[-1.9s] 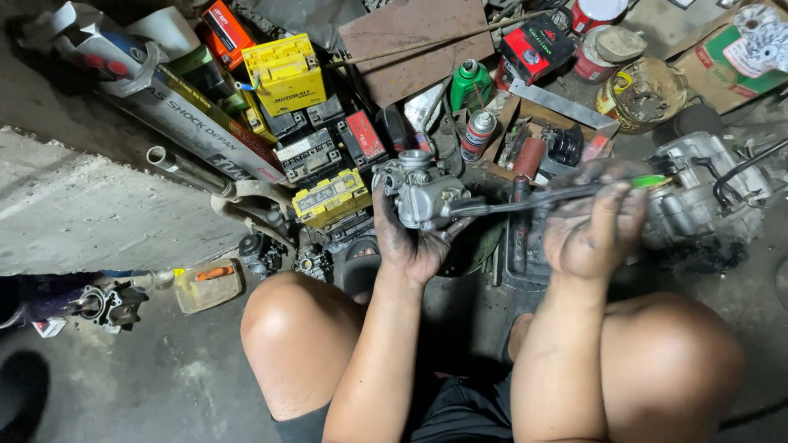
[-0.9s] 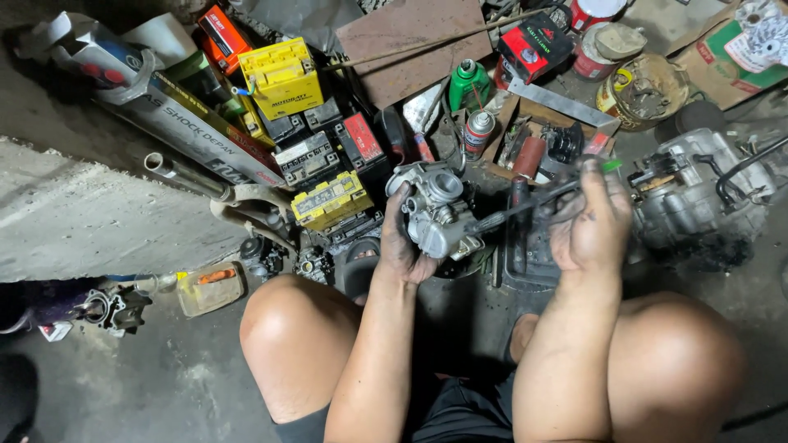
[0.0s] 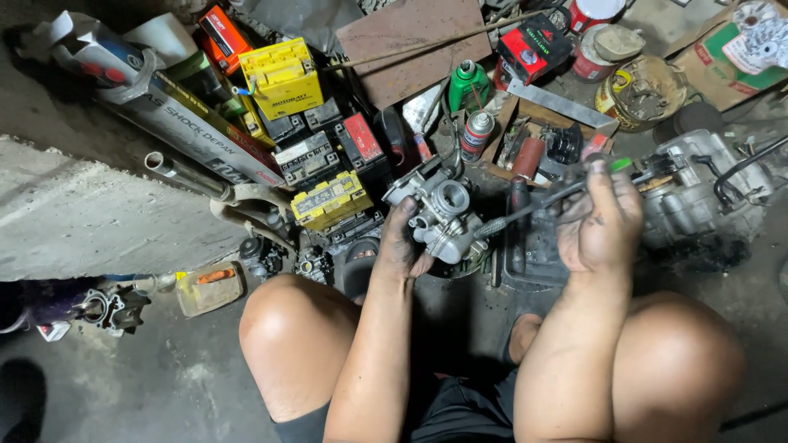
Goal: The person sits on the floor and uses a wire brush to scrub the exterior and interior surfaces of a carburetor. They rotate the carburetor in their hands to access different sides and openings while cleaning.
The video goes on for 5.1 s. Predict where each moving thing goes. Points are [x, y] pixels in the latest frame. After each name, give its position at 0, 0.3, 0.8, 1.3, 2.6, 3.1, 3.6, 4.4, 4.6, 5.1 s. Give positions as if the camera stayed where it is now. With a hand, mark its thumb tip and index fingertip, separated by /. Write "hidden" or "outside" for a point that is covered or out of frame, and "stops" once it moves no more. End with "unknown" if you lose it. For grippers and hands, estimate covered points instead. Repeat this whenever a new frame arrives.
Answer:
silver metal carburetor: [440, 214] [434, 212] [434, 222] [445, 204] [414, 192] [418, 193] [419, 190] [417, 191] [424, 194] [427, 195]
brush with green-tipped handle: [552, 197] [575, 194] [498, 195] [504, 200] [557, 200] [537, 191] [542, 187] [546, 186] [532, 191] [537, 192]
left hand: [419, 197]/[434, 179] [401, 208]/[434, 172] [405, 221]/[412, 147] [424, 207]/[429, 160] [369, 185]/[407, 165] [377, 184]/[409, 172] [387, 179]/[407, 167] [383, 183]/[411, 168] [394, 177]/[403, 169] [390, 175]/[409, 160]
right hand: [608, 161]/[596, 163] [627, 167]/[624, 161] [496, 203]/[477, 199] [477, 202]/[472, 182] [573, 193]/[582, 182] [559, 181]/[571, 179] [571, 177]/[590, 177] [571, 189]/[597, 180] [559, 182]/[578, 185] [565, 184]/[584, 187]

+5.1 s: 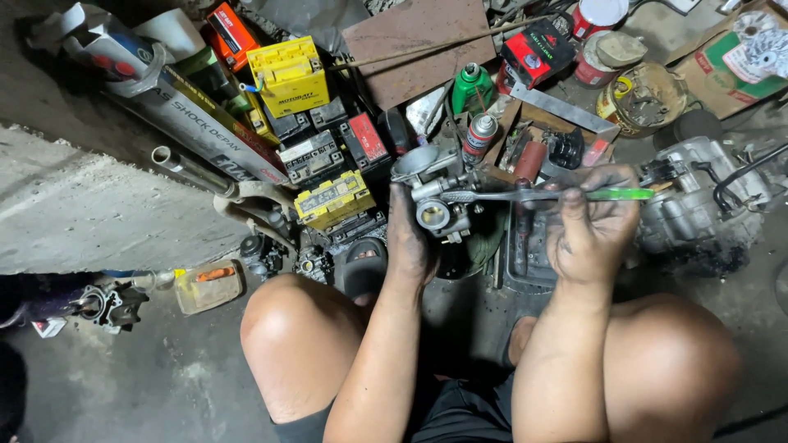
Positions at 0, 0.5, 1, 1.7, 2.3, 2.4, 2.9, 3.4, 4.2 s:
silver metal carburetor: [435, 194] [444, 196] [439, 196] [437, 206] [440, 216] [440, 215] [445, 218] [454, 214] [458, 210]
brush with green-tipped handle: [547, 194] [546, 189] [550, 190] [578, 185] [560, 185] [560, 184] [558, 186] [582, 182] [566, 189]
left hand: [400, 174]/[417, 160] [409, 186]/[424, 171] [397, 180]/[425, 164] [398, 181]/[429, 159] [396, 173]/[464, 191] [398, 173]/[464, 188] [406, 180]/[468, 184] [418, 189]/[452, 171] [441, 201]/[433, 175]
right hand: [575, 187]/[593, 190] [570, 189]/[594, 183] [572, 190]/[596, 176] [617, 184]/[650, 172] [583, 174]/[611, 179] [594, 177]/[619, 181] [583, 184]/[619, 182] [627, 181]/[649, 176] [589, 185]/[621, 182]

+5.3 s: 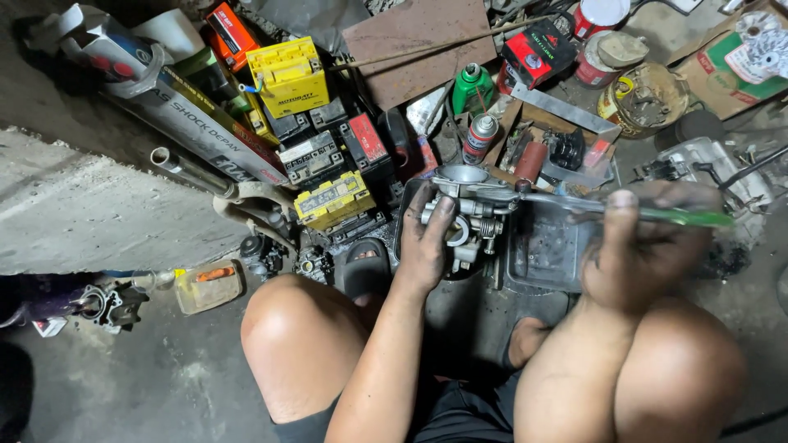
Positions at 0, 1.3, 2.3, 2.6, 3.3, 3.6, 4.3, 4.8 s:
silver metal carburetor: [465, 217] [455, 223] [463, 220] [464, 221] [462, 219] [458, 218] [464, 214] [444, 212]
brush with green-tipped handle: [603, 207] [591, 202] [578, 199] [582, 205] [593, 222] [580, 204] [556, 230] [563, 180]
left hand: [444, 206]/[433, 188] [412, 190]/[450, 185] [424, 188]/[459, 186] [436, 194]/[451, 194] [425, 191]/[446, 186] [415, 184]/[456, 189] [437, 191]/[449, 191] [406, 181]/[440, 172]
right hand: [622, 199]/[657, 204] [620, 199]/[653, 180] [601, 195]/[636, 181] [592, 201]/[636, 186] [605, 215]/[654, 218] [605, 195]/[639, 196] [538, 229]/[566, 235] [581, 170]/[607, 166]

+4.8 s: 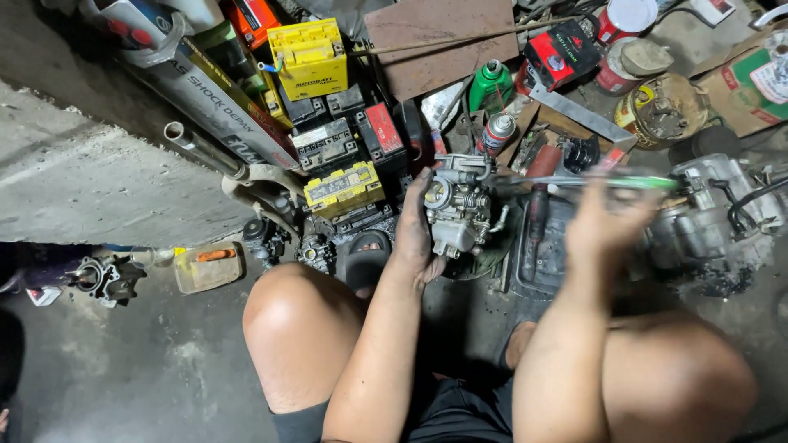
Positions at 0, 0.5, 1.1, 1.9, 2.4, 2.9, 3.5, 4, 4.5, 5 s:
silver metal carburetor: [458, 206] [423, 189] [444, 197] [463, 208] [467, 206] [470, 210] [466, 204] [469, 217] [462, 221] [458, 213]
brush with green-tipped handle: [581, 181] [502, 185] [547, 171] [578, 193] [579, 219] [594, 204] [649, 216] [574, 193] [577, 209] [592, 212]
left hand: [423, 172]/[457, 164] [388, 162]/[413, 162] [422, 162]/[425, 152] [441, 182]/[455, 181] [443, 183]/[455, 186] [434, 188]/[452, 179] [430, 182]/[456, 182] [428, 185]/[468, 185] [417, 190]/[482, 180] [415, 184]/[488, 173]
right hand: [601, 172]/[628, 168] [499, 179]/[510, 175] [561, 155]/[606, 154] [595, 184]/[626, 179] [575, 211]/[610, 212] [624, 196]/[647, 193] [706, 225]/[740, 221] [633, 184]/[651, 190] [615, 199]/[638, 194] [631, 206]/[657, 203]

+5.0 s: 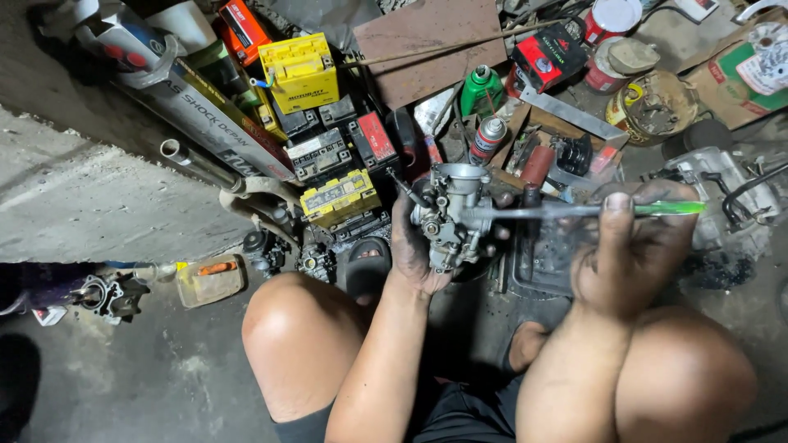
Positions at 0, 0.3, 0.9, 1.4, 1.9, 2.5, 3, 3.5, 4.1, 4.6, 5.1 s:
silver metal carburetor: [453, 217] [460, 219] [472, 220] [466, 220] [457, 221] [461, 218] [455, 216] [461, 213] [456, 215] [451, 212] [448, 218]
brush with green-tipped handle: [581, 212] [609, 223] [603, 234] [586, 228] [626, 240] [604, 230] [590, 232] [587, 213] [567, 200] [573, 209] [591, 201]
left hand: [409, 190]/[480, 177] [416, 190]/[480, 177] [433, 196]/[461, 192] [422, 196]/[483, 179] [408, 201]/[469, 174] [414, 177]/[491, 167] [398, 185]/[464, 171] [416, 215]/[440, 184] [396, 216]/[430, 175] [385, 197]/[445, 183] [381, 194]/[459, 176]
right hand: [619, 205]/[643, 201] [647, 219]/[675, 220] [629, 226]/[661, 235] [616, 232]/[648, 230] [696, 249]/[725, 247] [646, 242]/[661, 232] [628, 231]/[659, 234] [635, 209]/[661, 207] [615, 187]/[623, 182] [613, 199]/[637, 191] [643, 195]/[656, 184]

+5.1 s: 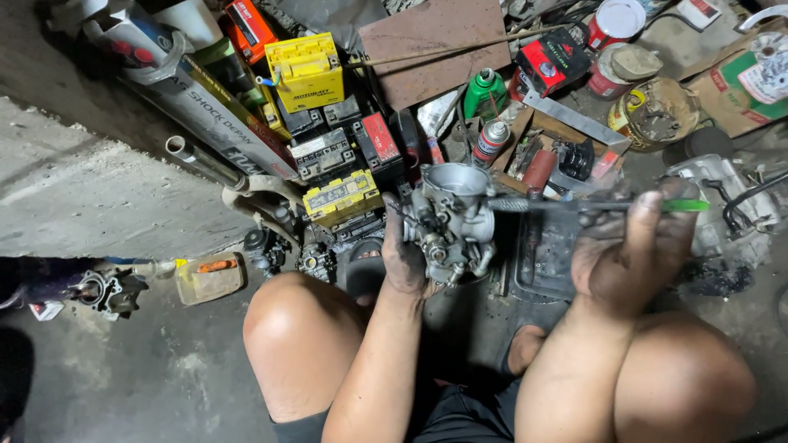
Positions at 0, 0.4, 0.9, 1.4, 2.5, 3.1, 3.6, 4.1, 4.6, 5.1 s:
silver metal carburetor: [452, 220] [466, 226] [458, 226] [451, 220] [432, 216] [436, 216] [437, 210] [428, 206] [431, 201] [434, 192]
brush with green-tipped handle: [596, 206] [620, 212] [608, 219] [590, 223] [556, 235] [565, 242] [604, 256] [591, 243] [582, 223] [532, 225]
left hand: [385, 195]/[464, 178] [405, 201]/[454, 186] [396, 199]/[451, 183] [393, 192]/[454, 182] [364, 195]/[434, 158] [373, 211]/[426, 156] [391, 208]/[427, 157] [394, 213]/[405, 182] [404, 213]/[388, 176] [396, 190]/[385, 173]
right hand: [649, 201]/[661, 190] [671, 202]/[692, 190] [653, 212]/[679, 198] [629, 218]/[658, 209] [595, 232]/[624, 235] [600, 236]/[629, 236] [641, 253]/[676, 256] [632, 246]/[667, 247] [614, 220]/[642, 219] [570, 215]/[586, 210]

